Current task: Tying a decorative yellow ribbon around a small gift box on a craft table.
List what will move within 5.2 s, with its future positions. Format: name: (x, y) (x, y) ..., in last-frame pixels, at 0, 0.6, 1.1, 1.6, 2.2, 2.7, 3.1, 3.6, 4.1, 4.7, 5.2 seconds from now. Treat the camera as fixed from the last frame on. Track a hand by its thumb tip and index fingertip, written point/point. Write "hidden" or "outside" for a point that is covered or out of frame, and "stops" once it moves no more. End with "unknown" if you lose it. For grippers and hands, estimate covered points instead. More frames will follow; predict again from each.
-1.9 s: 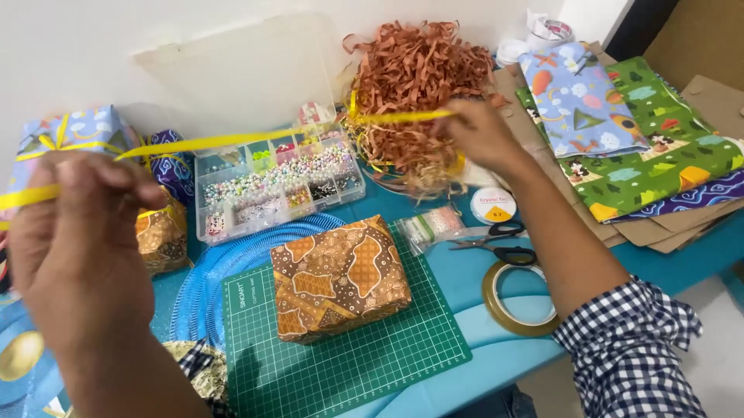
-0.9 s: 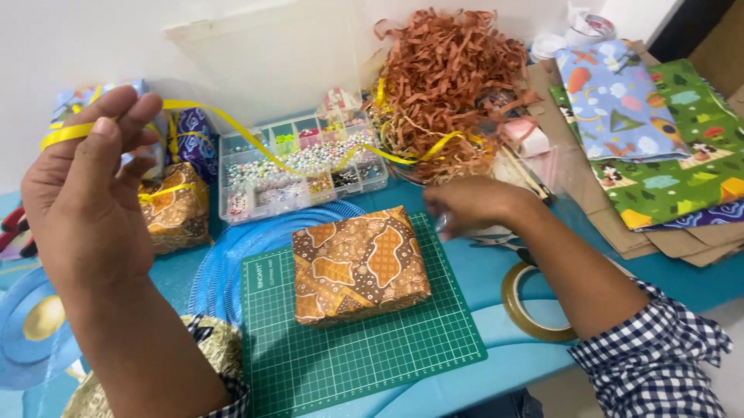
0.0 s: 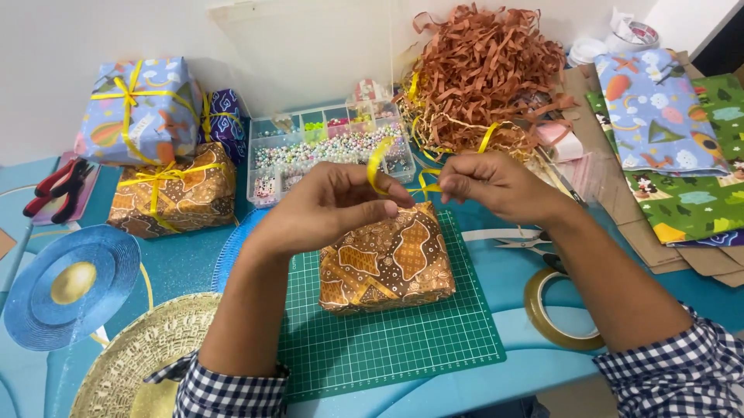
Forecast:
long yellow ribbon: (381, 163) (388, 164) (390, 156) (372, 165) (380, 237) (359, 207) (367, 187) (372, 201) (304, 241) (306, 234) (316, 245)
left hand: (398, 213)/(412, 201) (323, 157)/(335, 142) (321, 159)/(327, 154) (305, 167)/(323, 157) (278, 223)/(301, 216) (243, 195)/(268, 186) (238, 200)/(256, 188) (272, 220)/(279, 211) (278, 251)/(288, 250) (280, 239)/(292, 245) (309, 249)/(307, 262)
right hand: (444, 177)/(439, 199) (449, 162)/(461, 165) (475, 175)/(487, 172) (450, 171)/(438, 167) (434, 205)/(487, 226) (450, 201)/(461, 237) (452, 179)/(445, 177) (464, 198)/(467, 197) (464, 213)/(462, 212) (458, 199)/(456, 212) (435, 213)/(447, 230)

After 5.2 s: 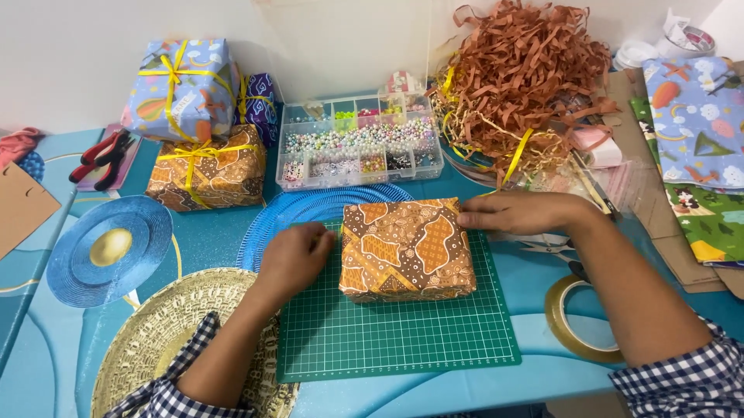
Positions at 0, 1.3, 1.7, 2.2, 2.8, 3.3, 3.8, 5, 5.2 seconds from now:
gift box in orange-brown batik paper: (407, 250) (428, 256) (433, 259) (433, 259) (429, 261) (375, 233) stops
long yellow ribbon: (337, 231) (336, 266) (349, 277) (357, 279) (348, 277) (295, 244) (289, 263) stops
left hand: (331, 234)/(328, 246) (315, 274)/(305, 296) (335, 279)/(324, 301) (342, 277)/(338, 305) (324, 272)/(330, 291) (291, 239)/(297, 256) (293, 244)/(278, 205) (559, 314)/(571, 316) (540, 355)/(559, 325)
right hand: (459, 208)/(470, 227) (454, 224)/(479, 240) (484, 208)/(484, 218) (517, 225)/(519, 231) (456, 236)/(478, 222) (399, 204)/(427, 196) (475, 102)/(467, 116) (593, 340)/(577, 299) (615, 345)/(588, 317)

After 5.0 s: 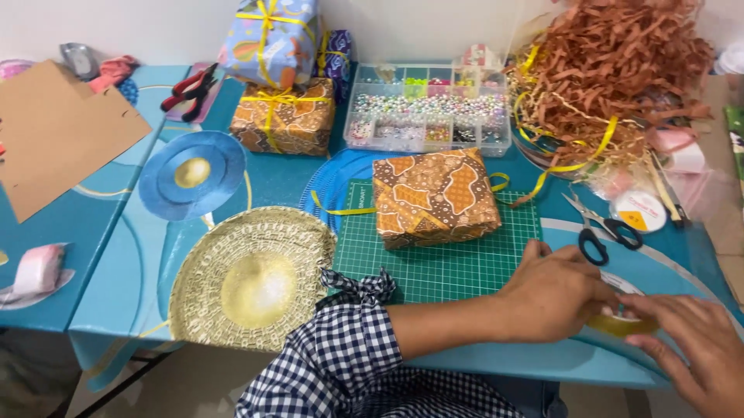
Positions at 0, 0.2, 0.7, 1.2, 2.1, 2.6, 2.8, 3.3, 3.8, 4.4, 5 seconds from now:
long yellow ribbon: (351, 211) (351, 211) (362, 213) (360, 211) (375, 193) (498, 194) (523, 217) (526, 233) (503, 230) (521, 215) (558, 197)
roll of clear yellowish tape: (618, 307) (623, 317) (645, 259) (653, 251) stops
left hand: (604, 306)/(615, 311) (585, 331)/(610, 309) (347, 210)/(345, 194) (345, 212)/(342, 215) (377, 187)/(379, 199) (422, 196)/(417, 205) (423, 200)/(418, 209) (419, 195)/(416, 205) (422, 201)/(418, 208) (419, 200)/(413, 210) (374, 166)/(377, 175)
right hand: (631, 339)/(622, 298) (651, 349)/(629, 318) (644, 304)/(641, 285) (469, 250)/(466, 155) (446, 246)/(449, 162) (509, 210)/(511, 211) (557, 219)/(557, 221) (579, 254)/(573, 217) (515, 231)/(521, 236) (559, 206)/(555, 206) (634, 156)/(600, 169)

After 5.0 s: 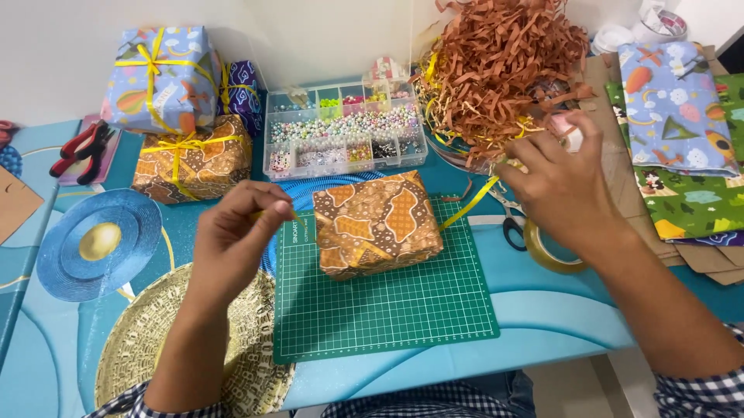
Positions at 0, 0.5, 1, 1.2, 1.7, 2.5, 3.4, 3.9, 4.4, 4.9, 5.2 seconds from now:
gift box in orange-brown batik paper: (375, 224) (378, 226) (377, 225) (377, 224) (377, 224) (384, 228) (390, 222) (389, 223) (388, 237) stops
long yellow ribbon: (468, 206) (436, 192) (338, 200) (340, 202) (365, 176) (392, 203) (400, 205) (401, 209) (396, 236) stops
bunch of rust-brown shredded paper: (502, 74) (502, 74) (502, 74) (502, 74) (502, 74) (502, 74) (502, 74) (500, 67) (510, 58) (518, 51) (500, 50)
left hand: (286, 209)/(290, 217) (296, 172)/(309, 184) (339, 174)/(360, 168) (323, 171)/(362, 165) (366, 200)/(366, 173) (381, 211)/(376, 181) (387, 222)/(386, 212) (387, 234)/(386, 228) (380, 257)/(381, 256) (382, 257)/(385, 254) (380, 253)/(386, 250)
right hand: (528, 153)/(503, 169) (448, 180)/(426, 164) (433, 189)/(423, 148) (437, 184)/(427, 145) (444, 172)/(444, 132) (380, 175)/(363, 141) (449, 171)/(459, 137) (438, 131)/(490, 87) (546, 19)/(553, 32) outside/(572, 14) (530, 92)/(570, 22)

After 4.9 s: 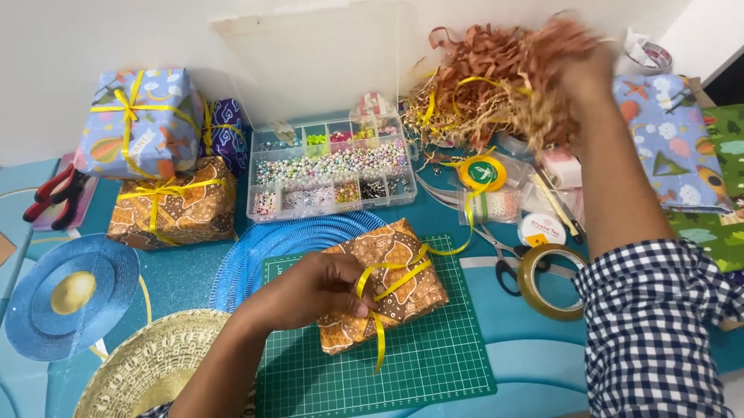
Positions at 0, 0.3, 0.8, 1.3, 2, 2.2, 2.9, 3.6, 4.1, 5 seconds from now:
long yellow ribbon: (391, 282) (386, 285) (371, 285) (362, 274) (363, 289) (364, 285) (369, 274) (353, 264) (368, 273) (369, 297)
bunch of rust-brown shredded paper: (506, 84) (489, 86) (499, 92) stops
left hand: (370, 310)/(374, 306) (368, 306)/(374, 301) (369, 288)/(368, 279) (358, 265)/(360, 260) (366, 288)/(367, 282) (370, 293)/(367, 286) (371, 298)/(372, 253) (372, 291)/(364, 281) (368, 301)/(365, 294) outside
right hand: (564, 24)/(558, 46) (519, 128)/(557, 59) (393, 292)/(382, 270) (373, 257)/(364, 254) (371, 274)/(377, 284) (373, 284)/(387, 296) (366, 278)/(372, 282) (368, 288)/(373, 282) (373, 271)/(376, 274) (363, 281)/(367, 276)

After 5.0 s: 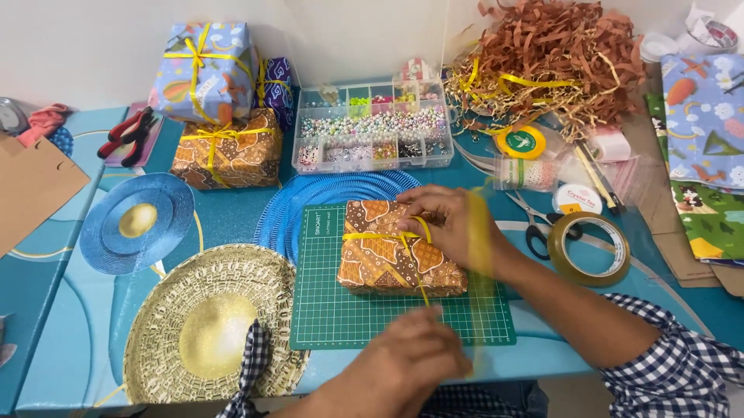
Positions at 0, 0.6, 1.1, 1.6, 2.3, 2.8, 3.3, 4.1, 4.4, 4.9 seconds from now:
left hand: (460, 372)/(468, 370) (421, 390)/(433, 403) (412, 384)/(422, 400) (424, 371)/(436, 391) (415, 343)/(409, 321) (422, 343)/(420, 346) (405, 342)/(402, 332) (401, 325)/(400, 313) (404, 325)/(404, 311) (398, 332)/(397, 322)
right hand: (399, 226)/(402, 224) (391, 217)/(400, 214) (393, 203)/(401, 208) (402, 196)/(422, 200) (402, 200)/(417, 203) (402, 200)/(418, 205) (401, 200)/(413, 203) (410, 196)/(425, 202) (407, 198)/(413, 204) (413, 202)/(406, 176)

